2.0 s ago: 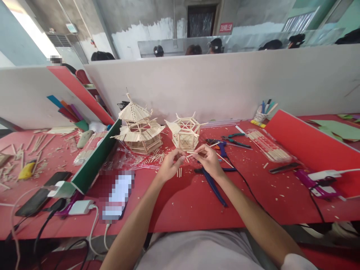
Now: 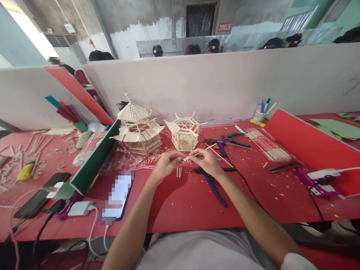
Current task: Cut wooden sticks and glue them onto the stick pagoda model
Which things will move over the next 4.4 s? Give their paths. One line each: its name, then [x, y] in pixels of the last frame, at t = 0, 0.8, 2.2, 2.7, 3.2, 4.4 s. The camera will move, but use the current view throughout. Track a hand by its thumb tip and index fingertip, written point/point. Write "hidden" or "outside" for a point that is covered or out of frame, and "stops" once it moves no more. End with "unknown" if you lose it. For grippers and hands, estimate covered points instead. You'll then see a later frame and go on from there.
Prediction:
long wooden stick: [200, 152] [195, 155] [195, 157] [195, 157] [195, 156] [188, 152]
short wooden stick piece: [186, 158] [183, 161] [184, 160] [184, 160] [184, 160] [179, 158]
left hand: [185, 158]/[186, 159] [183, 162]/[187, 161] [182, 162]/[187, 160] [184, 163]/[188, 162] [183, 163]/[187, 163] [174, 160]/[177, 162]

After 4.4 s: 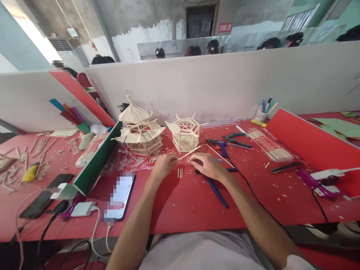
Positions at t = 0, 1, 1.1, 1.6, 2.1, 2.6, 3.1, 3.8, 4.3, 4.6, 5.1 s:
long wooden stick: [189, 153] [183, 145] [184, 145] [186, 149] [185, 150] [186, 150] [185, 151] [185, 150] [183, 153] stops
blue-handled cutters: [212, 181] [197, 167] [196, 167] [192, 170] [191, 170] [191, 172] [191, 173] [192, 172] [191, 166] stops
short wooden stick piece: [180, 158] [177, 156] [177, 156] hidden hidden hidden hidden hidden [174, 169] [172, 172] [172, 172]
left hand: [175, 161]/[178, 163] [180, 158]/[176, 161] [179, 158]/[176, 161] [174, 161]/[178, 161] [174, 161]/[177, 162] [174, 162]/[178, 163] [173, 163]/[177, 165] [175, 161]/[177, 163] [172, 169]/[172, 168] [166, 158]/[175, 152] [177, 168]/[185, 160]
right hand: [192, 161]/[190, 163] [193, 165]/[195, 165] [191, 164]/[193, 166] [184, 165]/[187, 167] [184, 165]/[187, 169] [184, 166]/[188, 171] [183, 168]/[187, 171] [185, 167]/[187, 170] [190, 167]/[187, 165] [190, 169]/[188, 167] [190, 170]/[187, 167]

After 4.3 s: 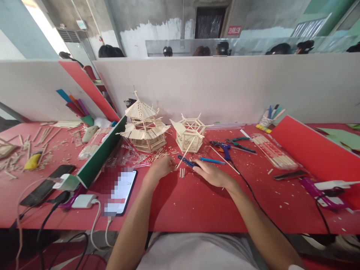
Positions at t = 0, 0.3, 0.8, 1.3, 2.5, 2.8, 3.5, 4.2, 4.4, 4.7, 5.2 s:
long wooden stick: [186, 152] [188, 154] [188, 153] [191, 158] [191, 158] [198, 155] [207, 152] [206, 152] stops
blue-handled cutters: [195, 166] [196, 166] [196, 168] [205, 175] [212, 180] stops
short wooden stick piece: [181, 173] [181, 173] [181, 173] [181, 173] hidden hidden [189, 162] stops
left hand: [174, 168]/[174, 166] [170, 156]/[179, 151] [180, 167]/[189, 160] [169, 164]/[180, 155] [180, 168]/[179, 170] [185, 168]/[186, 168] [188, 162]/[189, 162] [194, 164]/[193, 163] [193, 166]/[192, 162] [192, 167]/[192, 164] [196, 164]/[192, 163]
right hand: [193, 167]/[190, 165] [193, 169]/[191, 167] [193, 170]/[189, 167] [199, 176]/[196, 168] [199, 165]/[200, 166] [191, 164]/[192, 164] [196, 157]/[197, 156] [195, 159]/[195, 158] stops

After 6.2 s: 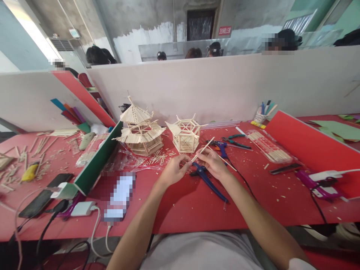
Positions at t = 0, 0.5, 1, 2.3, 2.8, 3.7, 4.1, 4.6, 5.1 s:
left hand: [192, 162]/[191, 165] [188, 165]/[191, 166] [187, 164]/[190, 165] [187, 163]/[187, 166] [191, 164]/[191, 167] [186, 168]/[188, 170] [170, 157]/[173, 156] [159, 156]/[167, 149] [187, 166]/[192, 166]
right hand: [197, 154]/[198, 153] [196, 156]/[197, 154] [196, 158]/[197, 156] [195, 162]/[196, 161] [197, 158]/[199, 156] [192, 161]/[194, 161] stops

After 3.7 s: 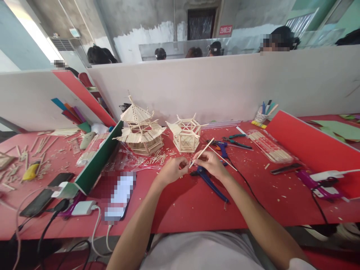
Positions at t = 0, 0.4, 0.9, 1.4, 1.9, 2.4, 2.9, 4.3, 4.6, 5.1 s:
left hand: [187, 168]/[188, 170] [170, 156]/[173, 155] [159, 155]/[167, 148] [187, 166]/[193, 165] [188, 164]/[189, 163] [194, 158]/[192, 158] [191, 160]/[192, 161] [198, 158]/[194, 161] [199, 161]/[195, 163] [199, 161]/[195, 162]

